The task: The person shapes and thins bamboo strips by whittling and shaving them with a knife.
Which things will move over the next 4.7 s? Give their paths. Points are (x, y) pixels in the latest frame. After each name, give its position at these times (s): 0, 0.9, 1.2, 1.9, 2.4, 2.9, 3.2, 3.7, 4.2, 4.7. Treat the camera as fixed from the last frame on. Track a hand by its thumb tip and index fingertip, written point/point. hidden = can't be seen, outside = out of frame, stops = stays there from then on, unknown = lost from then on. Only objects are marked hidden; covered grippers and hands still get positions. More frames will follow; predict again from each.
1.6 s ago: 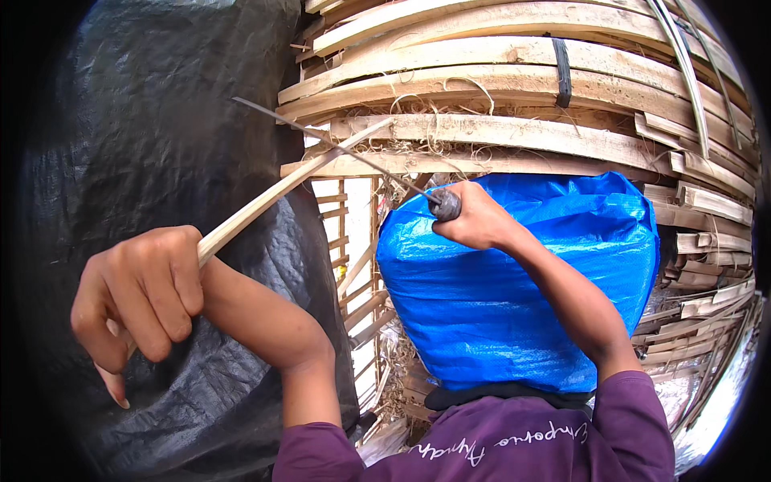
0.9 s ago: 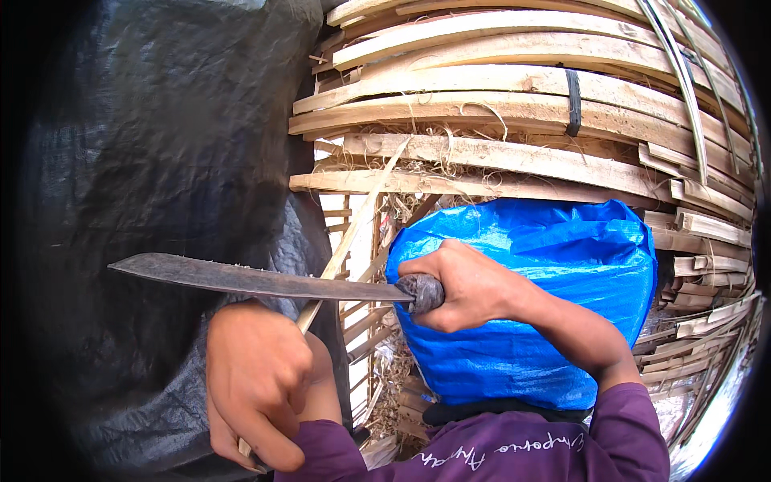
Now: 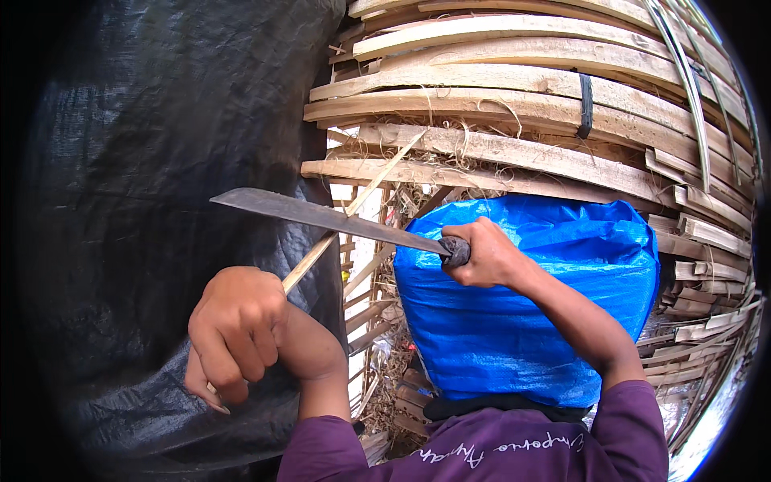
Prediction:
long knife with dark handle: (355, 227) (459, 166) (466, 162) (486, 116) (539, 90) (578, 82) (562, 100) (502, 167) (528, 204) (579, 230)
thin bamboo strip: (313, 255) (315, 210) (322, 209) (272, 232) (243, 223) (228, 242) (233, 214) (243, 167) (261, 125) (386, 103)
left hand: (224, 403)/(239, 388) (183, 388)/(196, 370) (175, 385)/(194, 367) (142, 289)/(162, 242) (105, 226)/(129, 225) (102, 252)/(121, 239) (101, 216)/(118, 198) (104, 165)/(133, 151) (281, 107)/(274, 104) (427, 109)/(369, 83)
right hand: (452, 260)/(455, 251) (501, 219)/(505, 216) (500, 220)/(504, 218) (533, 139)/(536, 139) (569, 89)/(574, 86) (629, 111)/(642, 87) (597, 156)/(604, 130) (534, 228)/(544, 204) (545, 261)/(555, 243) (580, 281)/(588, 277)

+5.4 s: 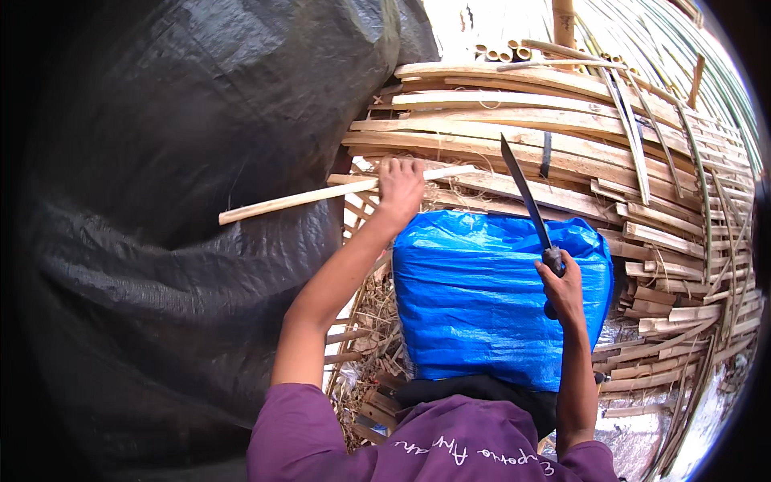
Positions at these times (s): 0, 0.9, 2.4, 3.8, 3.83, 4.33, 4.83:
long knife with dark handle: (537, 222) (573, 193) (460, 198) (416, 198) (412, 197) (413, 198) (416, 205)
thin bamboo strip: (352, 188) (429, 204) (333, 174) (327, 190) stops
left hand: (411, 179)/(412, 165) (451, 194)/(430, 196) (320, 155)/(343, 176) (326, 164)/(342, 189) stops
right hand: (536, 263)/(545, 262) (560, 239)/(568, 243) (474, 238)/(485, 232) (462, 230)/(462, 221) (459, 229)/(459, 221) (461, 229)/(462, 221) (467, 235)/(466, 226)

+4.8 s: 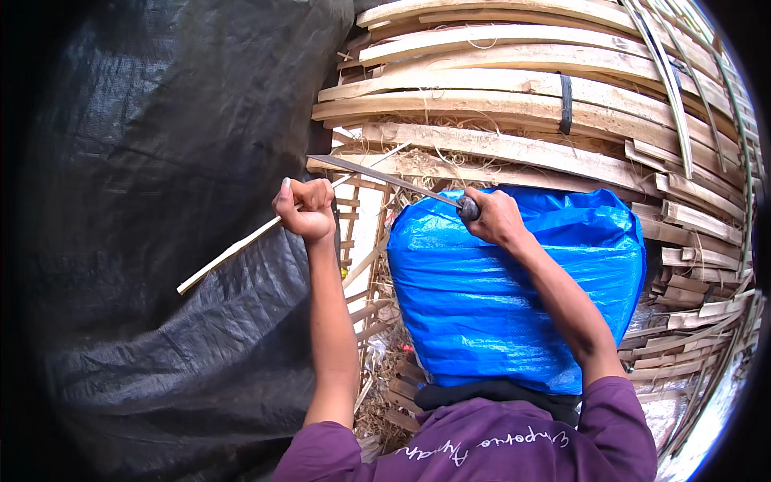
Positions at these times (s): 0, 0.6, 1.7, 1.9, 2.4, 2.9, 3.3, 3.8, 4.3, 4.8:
long knife with dark handle: (406, 184) (440, 172) (445, 175) (447, 171) (462, 152) (429, 174) (422, 180) (431, 172) stops
thin bamboo strip: (283, 217) (285, 221) (278, 227) (252, 236) (282, 196) (285, 197) (289, 200) stops
left hand: (277, 185)/(301, 207) (276, 185)/(302, 206) (266, 192)/(295, 214) (232, 201)/(265, 222) (263, 165)/(289, 184) (263, 167)/(290, 180) (269, 170)/(297, 186) unknown
right hand: (474, 214)/(471, 202) (480, 214)/(478, 204) (490, 215)/(489, 203) (492, 213)/(490, 200) (491, 202)/(494, 189) (474, 215)/(474, 206) (474, 215)/(477, 207) (481, 217)/(478, 202) (483, 215)/(482, 202) (487, 215)/(487, 202)

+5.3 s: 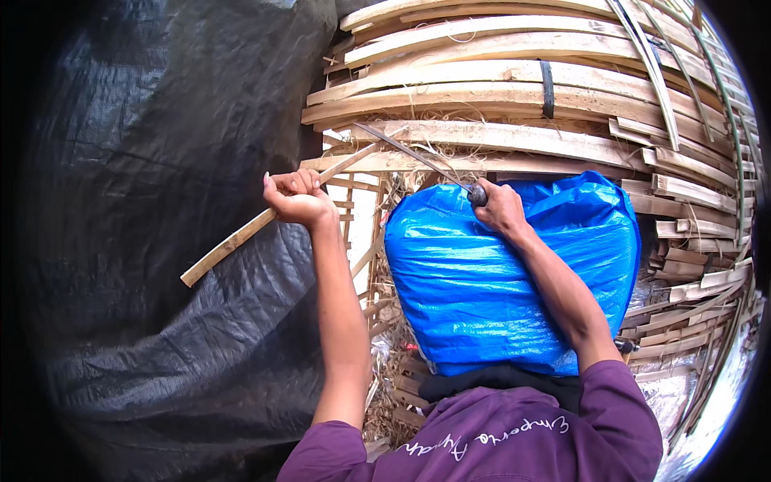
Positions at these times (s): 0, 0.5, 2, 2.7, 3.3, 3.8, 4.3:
long knife with dark handle: (430, 165) (430, 164) (411, 174) (439, 157) (437, 158) (438, 158) (436, 149)
thin bamboo strip: (284, 206) (282, 204) (321, 205) (318, 210) (318, 209) (325, 216) (314, 212)
left hand: (263, 177)/(291, 191) (261, 177)/(288, 189) (349, 188)/(355, 197) (348, 186)/(350, 200) (345, 185)/(347, 200) (353, 193)/(358, 202) (343, 161)/(356, 182)
right hand: (481, 204)/(481, 192) (479, 204)/(479, 191) (468, 210)/(468, 201) (480, 199)/(476, 187) (481, 200)/(479, 189) (482, 199)/(483, 190) (481, 189)/(482, 179)

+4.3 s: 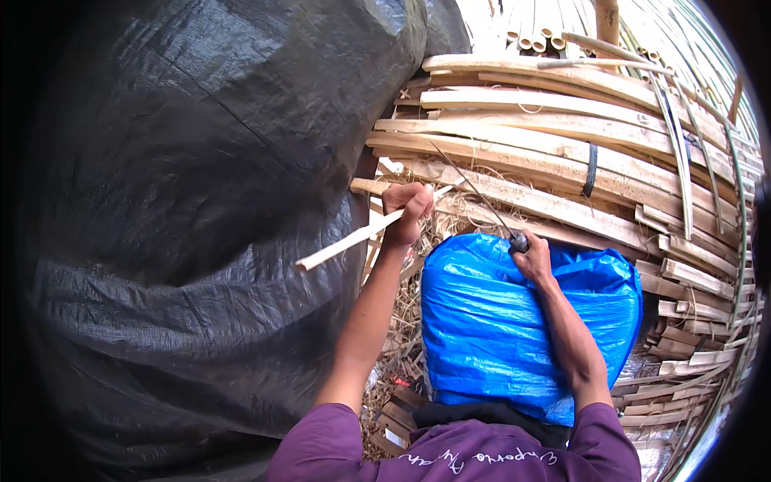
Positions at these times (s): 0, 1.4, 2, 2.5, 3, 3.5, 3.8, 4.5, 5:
long knife with dark handle: (484, 201) (541, 225) (554, 246) (557, 247) (561, 249) (564, 250) (565, 250) (565, 254) (549, 213)
thin bamboo strip: (379, 224) (361, 191) (409, 122) (442, 111) (459, 142) (466, 144) (467, 139) (415, 113) (395, 132)
left hand: (421, 187)/(422, 209) (442, 212)/(432, 192) (451, 161)/(450, 154) (419, 112)/(434, 86) (393, 101)/(404, 80) (442, 76)/(416, 73) (465, 49)/(425, 69) outside (291, 18)/(311, 44)
right hand: (514, 245)/(517, 237) (528, 290)/(540, 293) (539, 309)/(550, 311) (542, 310)/(552, 316) (542, 310)/(553, 314) (543, 310)/(552, 312) (543, 310)/(552, 313) (548, 311)/(555, 315) (540, 277)/(550, 277)

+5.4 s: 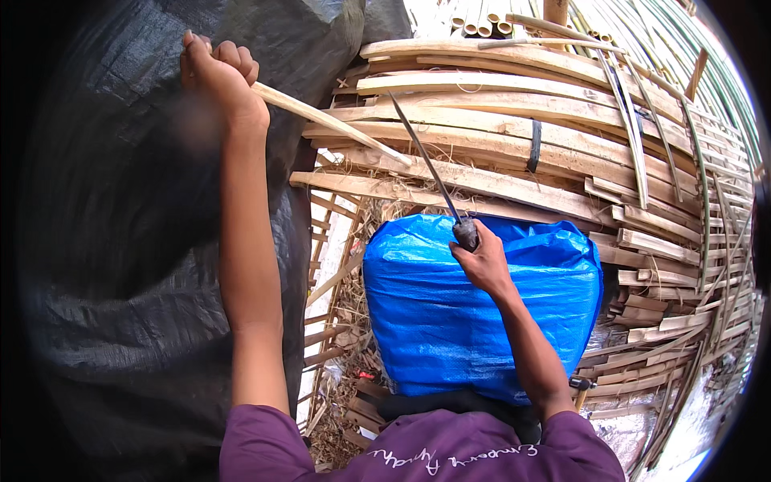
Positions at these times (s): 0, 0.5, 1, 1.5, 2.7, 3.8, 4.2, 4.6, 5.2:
long knife with dark handle: (438, 181) (401, 178) (350, 155) (334, 155) (382, 176) (395, 166) (423, 180) (349, 163) (372, 173)
thin bamboo strip: (301, 110) (298, 124) (301, 130) (303, 129) (298, 129) (288, 104) (312, 100) (300, 133) hidden
left hand: (197, 30)/(215, 51) (185, 82)/(197, 100) (173, 99)/(189, 80) (178, 98)/(192, 75) (181, 90)/(189, 79) (193, 54)/(200, 73) (205, 35)/(212, 61) (172, 92)/(183, 114) unknown
right hand: (452, 240)/(462, 232) (427, 227)/(428, 219) (406, 213)/(404, 207) (401, 213)/(399, 203) (430, 230)/(429, 223) (428, 222)/(430, 213) (443, 233)/(444, 224) (402, 216)/(401, 209) (422, 224)/(419, 213)

